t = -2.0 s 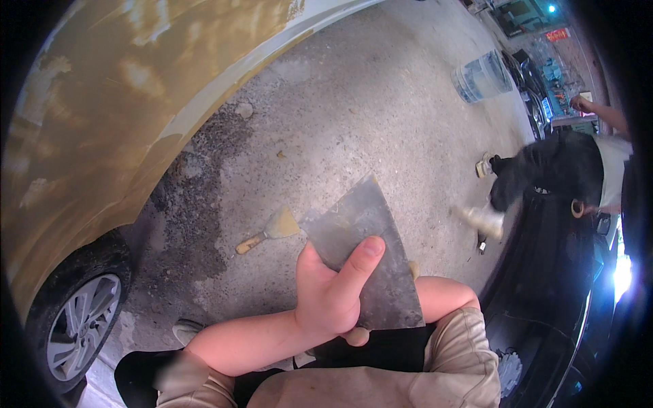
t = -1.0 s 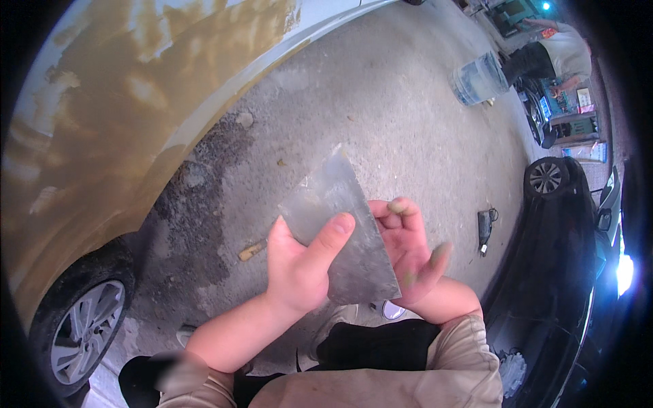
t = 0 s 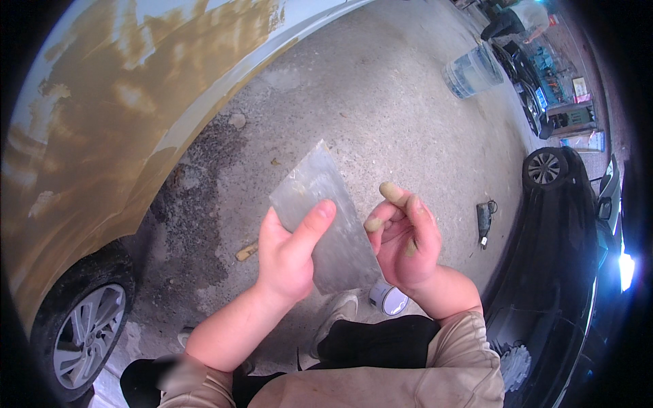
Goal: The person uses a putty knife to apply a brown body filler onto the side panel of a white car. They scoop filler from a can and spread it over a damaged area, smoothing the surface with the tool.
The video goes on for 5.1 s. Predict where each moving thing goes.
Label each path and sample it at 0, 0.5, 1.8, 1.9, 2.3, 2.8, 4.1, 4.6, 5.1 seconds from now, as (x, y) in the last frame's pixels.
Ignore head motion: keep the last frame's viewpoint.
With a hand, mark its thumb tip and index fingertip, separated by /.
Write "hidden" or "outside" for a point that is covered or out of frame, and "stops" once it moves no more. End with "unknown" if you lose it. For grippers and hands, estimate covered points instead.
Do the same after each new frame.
flat gray metal scraper: (324, 218) (340, 241) (342, 247) (341, 247) (345, 251) (347, 250) (324, 222) (330, 226) (338, 238)
left hand: (325, 206)/(324, 185) (336, 213)/(354, 211) (340, 223)/(360, 233) (341, 224)/(359, 233) (347, 233)/(357, 234) (355, 233)/(364, 232) (323, 210)/(324, 189) (331, 214)/(333, 192) (330, 214)/(343, 204)
right hand: (422, 202)/(383, 187) (386, 341)/(385, 231) unknown

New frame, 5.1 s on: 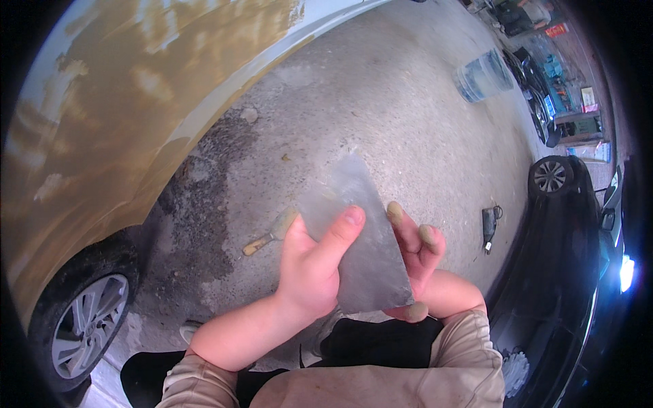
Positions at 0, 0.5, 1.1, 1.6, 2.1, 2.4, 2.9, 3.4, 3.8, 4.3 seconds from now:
flat gray metal scraper: (354, 235) (359, 244) (367, 255) (370, 255) (355, 253) (356, 252) (352, 246) (348, 244) (346, 243) (344, 240)
left hand: (348, 210)/(359, 201) (358, 214)/(379, 216) (369, 226)/(391, 230) (371, 238)/(385, 228) (372, 249)/(370, 219) (371, 250)/(367, 219) (364, 237)/(364, 228) unknown
right hand: (423, 326)/(425, 225) (405, 345)/(434, 244) (443, 338)/(456, 224) (427, 369)/(450, 237) (376, 353)/(392, 237) (372, 347)/(390, 232) (368, 336)/(384, 227) (366, 330)/(378, 228) (364, 323)/(376, 230) (364, 316)/(372, 234)

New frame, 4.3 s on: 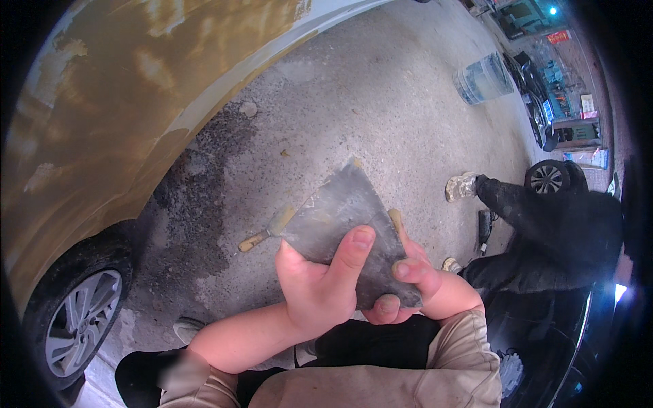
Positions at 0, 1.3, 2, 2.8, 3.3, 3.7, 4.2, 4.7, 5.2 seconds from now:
flat gray metal scraper: (353, 239) (350, 233) (353, 220) (361, 232) (366, 247) (362, 247) (364, 241) (364, 234) (371, 242)
left hand: (365, 235)/(364, 220) (361, 225)/(360, 214) (368, 226)/(361, 207) (362, 219)/(361, 193) (357, 215)/(377, 204) (358, 213)/(376, 211) (359, 210)/(372, 211) (369, 221)/(367, 201) (381, 234)/(372, 210)
right hand: (366, 316)/(377, 232) (364, 304)/(370, 249) (382, 237)/(383, 217) (406, 335)/(440, 261) (358, 272)/(358, 230) (345, 262)/(345, 234) (335, 312)/(326, 252) (426, 239)/(447, 226) (415, 249)/(445, 244)

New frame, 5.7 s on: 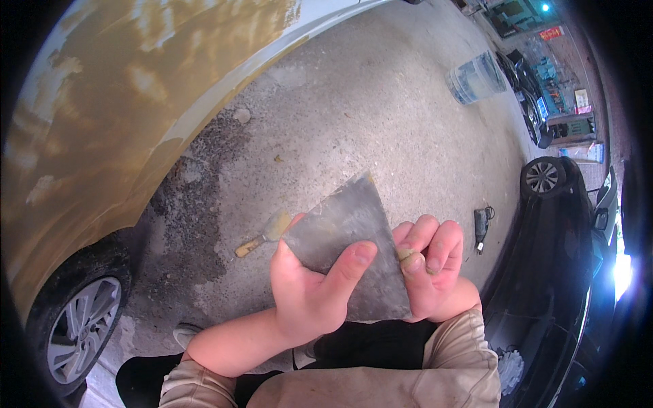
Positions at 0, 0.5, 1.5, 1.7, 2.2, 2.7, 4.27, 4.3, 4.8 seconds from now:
flat gray metal scraper: (354, 252) (353, 254) (344, 241) (343, 240) (343, 241) hidden (355, 243) stops
left hand: (367, 247)/(354, 227) (367, 250)/(354, 231) (360, 240)/(344, 221) stops
right hand: (399, 260)/(433, 260) (397, 263)/(431, 261) (390, 252)/(422, 250) (389, 252)/(420, 251) (389, 253)/(417, 253) (389, 257)/(417, 255) (425, 186)/(442, 180) (429, 177)/(441, 172) (409, 238)/(438, 227)

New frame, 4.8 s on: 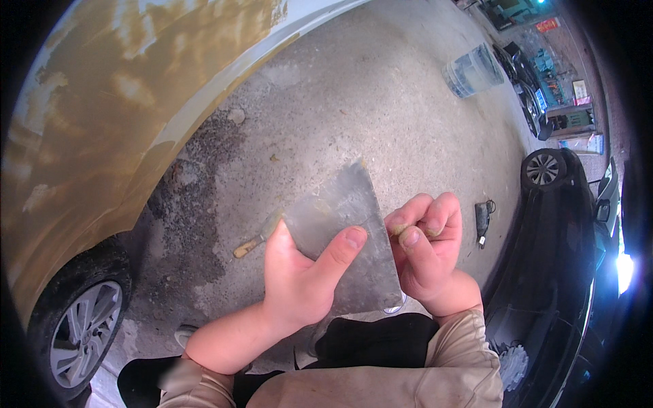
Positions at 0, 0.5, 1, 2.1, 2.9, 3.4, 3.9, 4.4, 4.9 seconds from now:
left hand: (357, 230)/(353, 207) (354, 235)/(349, 214) (357, 237)/(350, 217) (355, 241)/(344, 218) (349, 236)/(333, 220) (353, 240)/(331, 222) (355, 243)/(340, 223) (349, 238)/(340, 210) (354, 242)/(343, 219)
right hand: (402, 235)/(433, 223) (393, 245)/(420, 231) (396, 245)/(423, 235) (390, 250)/(419, 250) (381, 250)/(408, 254) (386, 252)/(394, 256) (389, 257)/(397, 254) (410, 244)/(431, 229) (392, 254)/(423, 243)

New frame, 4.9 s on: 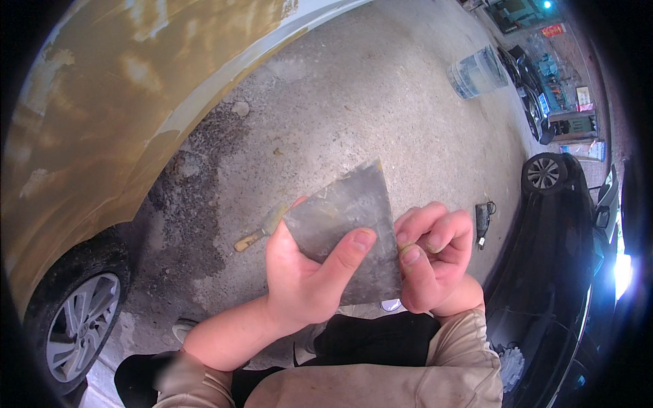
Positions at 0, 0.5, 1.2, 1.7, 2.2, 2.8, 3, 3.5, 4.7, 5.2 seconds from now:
flat gray metal scraper: (351, 235) (342, 233) (340, 232) (342, 232) (343, 226) (343, 230) (342, 230) (344, 230) (327, 221) (328, 226)
left hand: (366, 236)/(355, 212) (361, 236)/(340, 220) (361, 236)/(335, 223) (361, 238)/(336, 224) (359, 228)/(349, 206) (359, 233)/(348, 210) (359, 231)/(346, 208) (361, 237)/(339, 218) (351, 227)/(328, 210) (352, 232)/(327, 228)
right hand: (401, 250)/(432, 239) (390, 247)/(422, 248) (386, 246)/(415, 248) (383, 248)/(410, 251) (411, 238)/(443, 237) (402, 244)/(433, 243) (399, 246)/(432, 244) (393, 245)/(425, 244) (383, 237)/(416, 239) (378, 239)/(409, 241)

